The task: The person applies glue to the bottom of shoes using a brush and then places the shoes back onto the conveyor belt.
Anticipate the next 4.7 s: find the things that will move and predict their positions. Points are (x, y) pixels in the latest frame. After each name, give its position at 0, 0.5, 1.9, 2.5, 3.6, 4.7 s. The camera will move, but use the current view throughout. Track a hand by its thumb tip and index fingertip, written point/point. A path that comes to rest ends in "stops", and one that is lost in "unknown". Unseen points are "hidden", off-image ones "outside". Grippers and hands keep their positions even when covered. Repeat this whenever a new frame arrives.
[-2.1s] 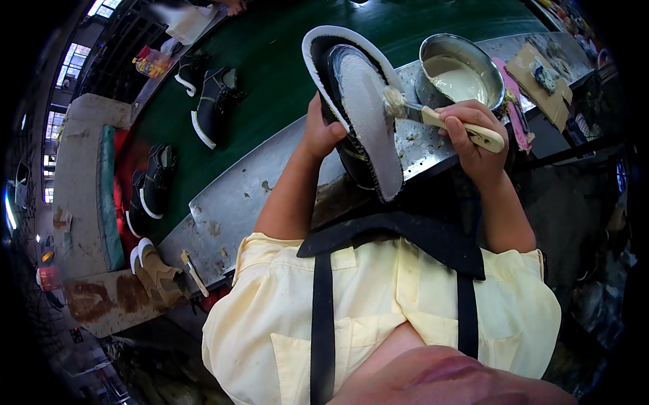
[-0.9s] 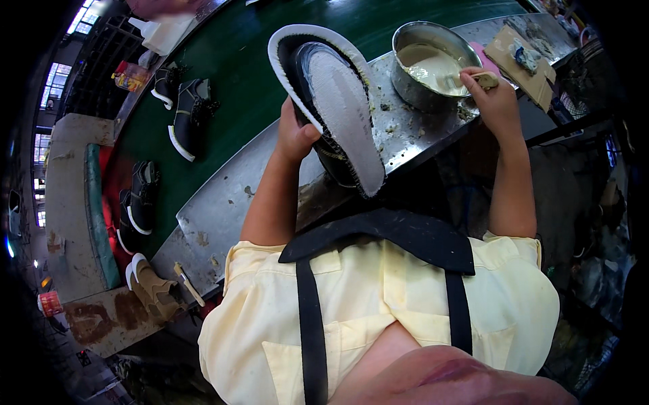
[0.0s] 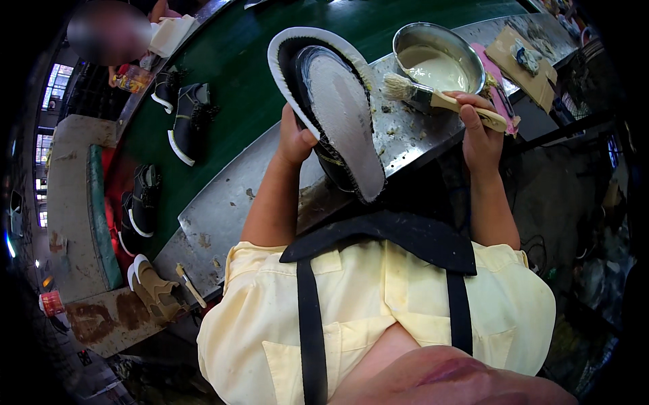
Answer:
black shoe with white toe trim: (333, 113) (345, 114) (351, 117) (349, 114) (342, 111) (353, 119)
wooden-handled glue brush: (444, 101) (425, 50) (381, 45) (375, 65) (366, 90) (372, 28)
left hand: (315, 131)/(327, 80) (333, 143)/(343, 75) (336, 139)/(353, 73) (327, 135)/(354, 64) (328, 110)/(341, 75) (348, 122)/(352, 77)
right hand: (464, 109)/(456, 99) (448, 62)/(439, 48) (390, 52)/(393, 39) (390, 78)/(388, 64) (392, 120)/(369, 116) (389, 45)/(375, 37)

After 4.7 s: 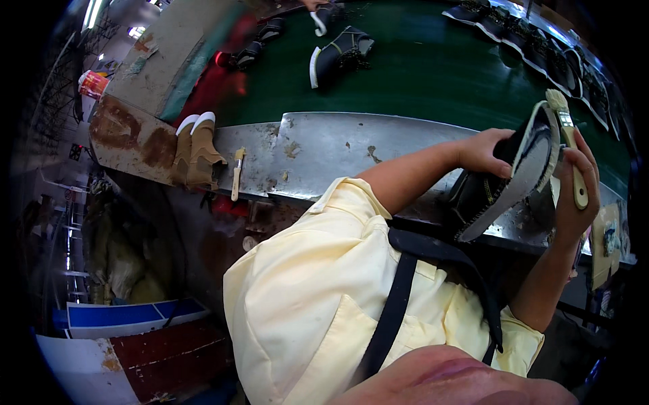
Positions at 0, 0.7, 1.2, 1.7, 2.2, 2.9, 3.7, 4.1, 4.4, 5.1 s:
black shoe with white toe trim: (505, 177) (502, 166) (503, 163) (509, 166) (502, 165) (503, 172) (494, 162) (486, 154) (490, 161) (491, 159)
wooden-handled glue brush: (569, 142) (593, 195) (583, 206) (584, 220) (587, 195) (579, 182) (564, 211) (558, 221) (557, 218) (556, 209)
left hand: (508, 178)/(522, 149) (498, 161)/(512, 143) (494, 160)/(508, 140) (500, 165)/(513, 138) (497, 164)/(512, 138) (501, 170)/(515, 149) (489, 149)/(506, 129) (477, 131)/(501, 118) (484, 143)/(504, 121) (486, 128)/(501, 120)
right hand: (568, 160)/(567, 148) (599, 201)/(599, 193) (584, 205)/(585, 203) (593, 223)/(591, 218) (607, 217)/(604, 201) (576, 172)/(578, 166) (588, 202)/(587, 197) (569, 220)/(568, 215) (572, 209)/(577, 205) (562, 213)/(564, 205)

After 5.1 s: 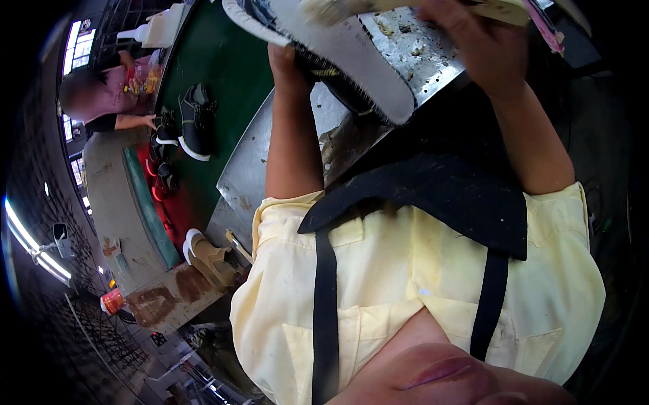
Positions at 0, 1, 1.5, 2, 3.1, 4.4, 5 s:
black shoe with white toe trim: (333, 49) (238, 25) (214, 14) (211, 69) (209, 58) (207, 69) (207, 69)
wooden-handled glue brush: (416, 4) (516, 32) (488, 31) (428, 40) (438, 38) (430, 41) (429, 41)
left hand: (279, 45)/(302, 11) (189, 47)/(219, 18) (186, 63)/(206, 24) (198, 84)/(215, 67) (208, 64)/(241, 61) (327, 11)/(326, 15) (324, 13)/(325, 13)
right hand: outside (535, 32)/(529, 33) (500, 41)/(497, 33) (428, 49)/(423, 42) (448, 64)/(444, 58) (433, 56)/(426, 49) (432, 56)/(425, 47)

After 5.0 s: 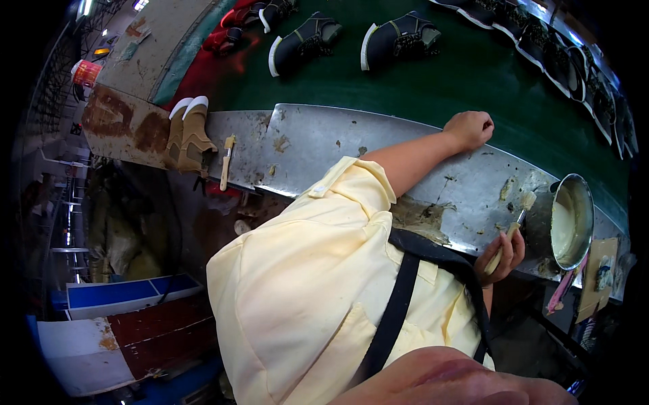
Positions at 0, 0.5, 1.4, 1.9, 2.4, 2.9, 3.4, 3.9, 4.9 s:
left hand: (490, 130)/(488, 128) (492, 133)/(489, 130) (492, 130)/(491, 129) (493, 128)/(493, 127) (323, 41)/(288, 36) (331, 81)/(299, 66) (335, 89)/(313, 73) (338, 89)/(309, 71) (340, 84)/(308, 66)
right hand: (500, 239)/(505, 233) (501, 238)/(505, 234) (504, 236)/(509, 230) (505, 233)/(508, 226) (501, 234)/(505, 227) (498, 238)/(501, 233) (486, 256)/(491, 248) (486, 248)/(491, 242) (495, 237)/(498, 231)

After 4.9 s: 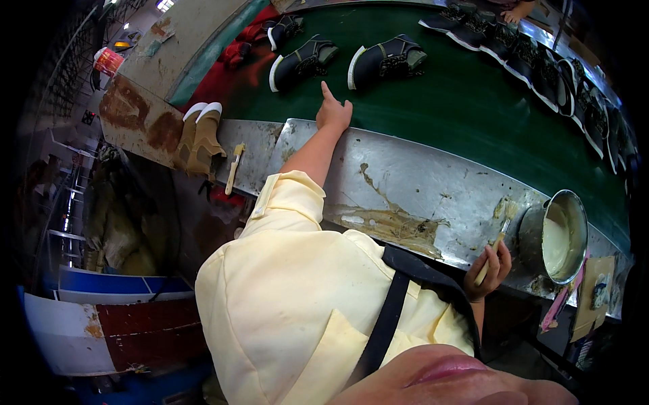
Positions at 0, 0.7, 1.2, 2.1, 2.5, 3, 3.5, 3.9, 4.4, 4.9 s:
left hand: (348, 103)/(319, 84) (347, 104)/(332, 93) (348, 103)/(337, 96) (347, 102)/(341, 98) (347, 102)/(341, 99) (348, 102)/(343, 100) stops

